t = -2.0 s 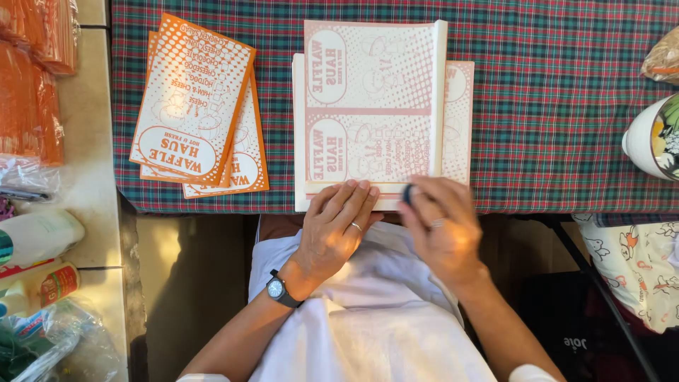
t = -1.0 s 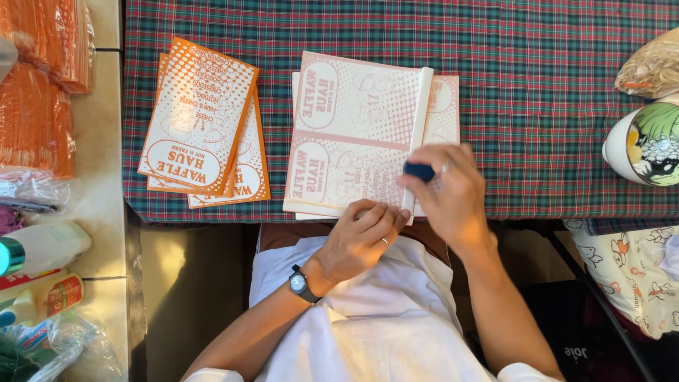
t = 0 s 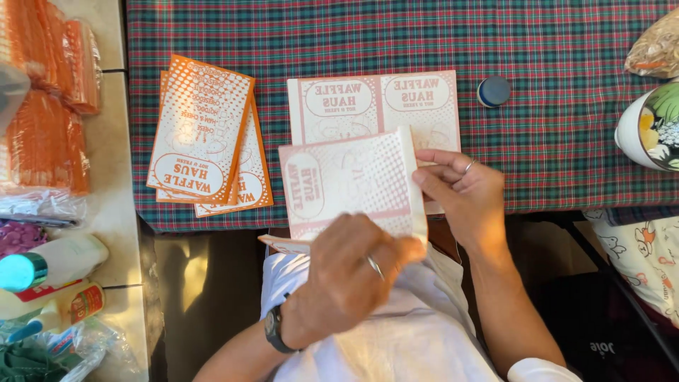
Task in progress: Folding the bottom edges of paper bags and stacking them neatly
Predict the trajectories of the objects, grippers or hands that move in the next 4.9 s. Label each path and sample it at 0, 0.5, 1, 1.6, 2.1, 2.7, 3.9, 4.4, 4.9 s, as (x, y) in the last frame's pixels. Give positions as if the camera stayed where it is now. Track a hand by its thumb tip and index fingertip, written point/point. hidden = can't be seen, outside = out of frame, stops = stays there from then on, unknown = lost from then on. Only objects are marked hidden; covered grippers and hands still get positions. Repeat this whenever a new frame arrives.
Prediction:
orange and white Waffle Haus paper bag: (352, 196) (361, 225) (363, 225) (350, 240) (354, 235) (358, 242) (443, 220) (375, 142) (374, 143)
left hand: (402, 245)/(420, 244) (386, 193)/(383, 171) (382, 189)/(379, 178) (361, 189)/(357, 184) (366, 208)/(359, 194) (370, 213)/(364, 203) (419, 223)/(431, 214) (354, 211)/(359, 209) (359, 210)/(359, 210)
right hand: (418, 175)/(417, 156) (403, 215)/(402, 202) (413, 220)/(406, 210) (414, 240)/(414, 238) (410, 234)/(411, 235) (407, 233)/(414, 217) (460, 204)/(483, 208) (409, 199)/(409, 207) (409, 201)/(406, 206)

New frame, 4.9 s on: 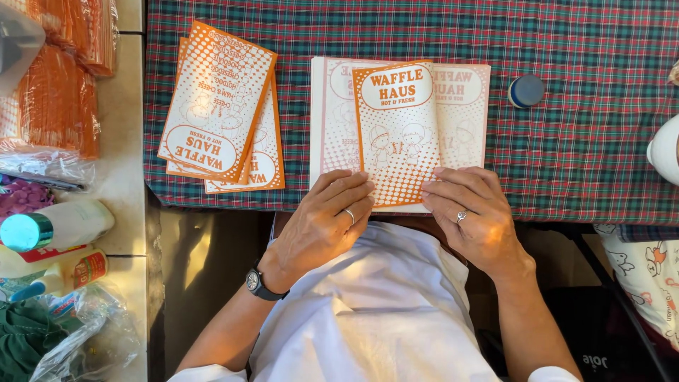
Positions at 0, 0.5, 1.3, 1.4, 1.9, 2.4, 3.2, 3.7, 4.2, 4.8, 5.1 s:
small round jar with dark blue lid: (525, 91) (525, 91) (525, 91) (525, 91) (525, 91) (525, 93) (462, 195) (491, 182) (439, 101) (403, 194) (481, 187)
left hand: (375, 202)/(375, 202) (378, 194)/(377, 197) (371, 193)/(381, 174) (373, 195)/(381, 175) (376, 199)/(380, 179) (372, 198)/(380, 174) (371, 199)/(380, 173) (372, 197)/(380, 171) (371, 195)/(389, 183) (370, 196)/(381, 166) (373, 201)/(382, 169)
right hand: (427, 198)/(424, 203) (425, 198)/(424, 204) (426, 199)/(424, 202) (426, 199)/(423, 203) (423, 199)/(421, 202) (516, 107)/(533, 91) (446, 198)/(454, 180) (472, 183)/(489, 165) (412, 107)/(431, 83) (387, 202)/(394, 181) (463, 186)/(477, 172)

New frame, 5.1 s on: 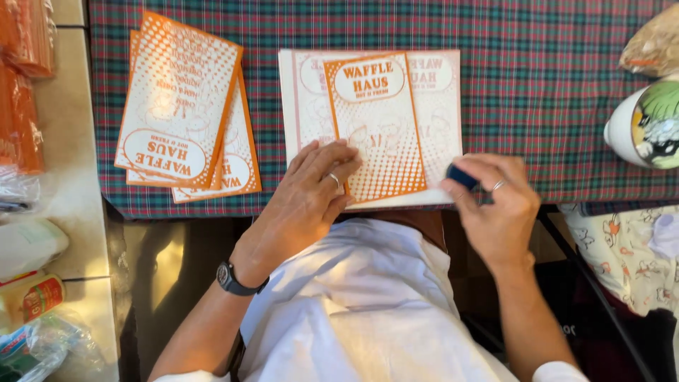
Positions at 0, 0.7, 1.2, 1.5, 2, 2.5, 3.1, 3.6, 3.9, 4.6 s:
orange and white Waffle Haus paper bag: (376, 127) (375, 130) (376, 130) (351, 174) (180, 101) stops
small round jar with dark blue lid: (463, 177) (393, 68) (493, 168) (531, 153) (529, 151) (538, 147) stops
pale unfolded Waffle Haus bag sheet: (439, 125) (439, 125) (439, 125) (439, 125) (439, 125) (379, 133) stops
left hand: (356, 198)/(363, 164) (350, 197)/(361, 164) (362, 223)/(364, 192) (355, 226)/(359, 224) (148, 57)/(106, 24) (335, 226)/(290, 150) (326, 211)/(296, 152) (324, 209)/(302, 167) (332, 211)/(305, 181) (325, 212)/(302, 185)
right hand: (445, 177)/(458, 162) (368, 72)/(381, 49) (476, 164)/(494, 152) (517, 154)/(529, 134) (507, 148)/(523, 129) (401, 87)/(419, 37) (436, 181)/(477, 98) (435, 211)/(458, 160) (435, 210)/(459, 172) (441, 209)/(459, 188)

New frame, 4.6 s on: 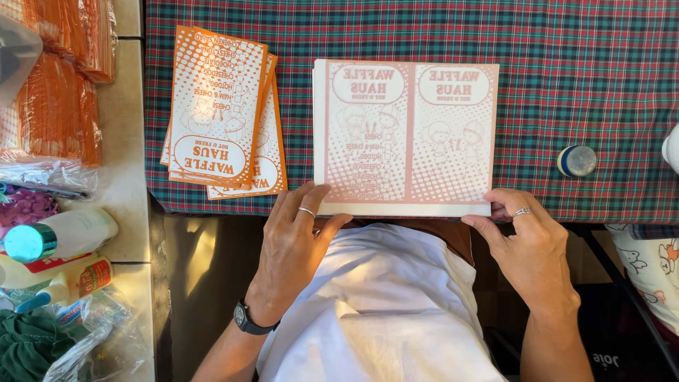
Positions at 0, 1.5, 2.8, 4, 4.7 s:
left hand: (348, 216)/(326, 188) (349, 215)/(328, 199) (346, 220)/(328, 203) (352, 214)/(316, 167) (376, 200)/(319, 134)
right hand: (467, 219)/(488, 199) (467, 216)/(484, 204) (467, 215)/(486, 203) (356, 108)/(372, 64) (457, 150)/(484, 139)

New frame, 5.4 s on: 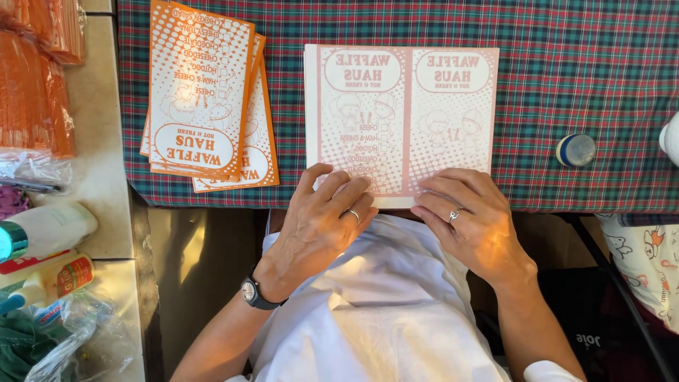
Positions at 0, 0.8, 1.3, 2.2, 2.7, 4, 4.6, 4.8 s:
left hand: (375, 199)/(369, 198) (376, 198)/(369, 200) (379, 200)/(370, 197) (378, 195)/(370, 194) (332, 199)/(320, 195) (321, 184)/(304, 186) (359, 215)/(369, 191) (384, 225)/(390, 190)
right hand: (415, 201)/(417, 203) (413, 200)/(417, 201) (410, 201)/(416, 199) (402, 201)/(407, 200) (408, 195)/(409, 197) (403, 185)/(415, 186) (424, 186)/(431, 191) (419, 187)/(430, 188)

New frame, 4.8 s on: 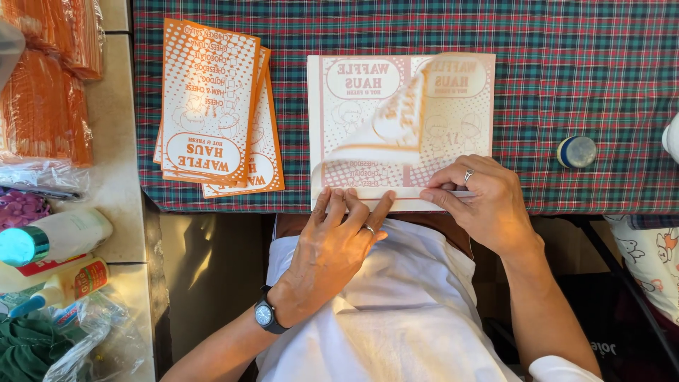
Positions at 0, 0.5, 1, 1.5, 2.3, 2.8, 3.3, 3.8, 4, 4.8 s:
small round jar with dark blue lid: (576, 153) (576, 153) (576, 153) (576, 153) (430, 196) (458, 199) (478, 198) (418, 198) (372, 193) (491, 192)
left hand: (385, 227)/(390, 192) (384, 234)/(400, 194) (383, 238)/(407, 193) (381, 236)/(410, 191) (367, 221)/(406, 191) (364, 224)/(407, 189) (362, 223)/(406, 191) (376, 220)/(373, 184) (367, 218)/(372, 182) (373, 219)/(383, 187)
right hand: (418, 189)/(429, 190) (440, 192)/(448, 191) (455, 192)/(465, 189) (470, 185)/(483, 182) (422, 205)/(424, 189) (445, 208)/(452, 190) (464, 206)/(475, 187) (410, 209)/(411, 192) (377, 202)/(387, 173) (477, 206)/(523, 171)

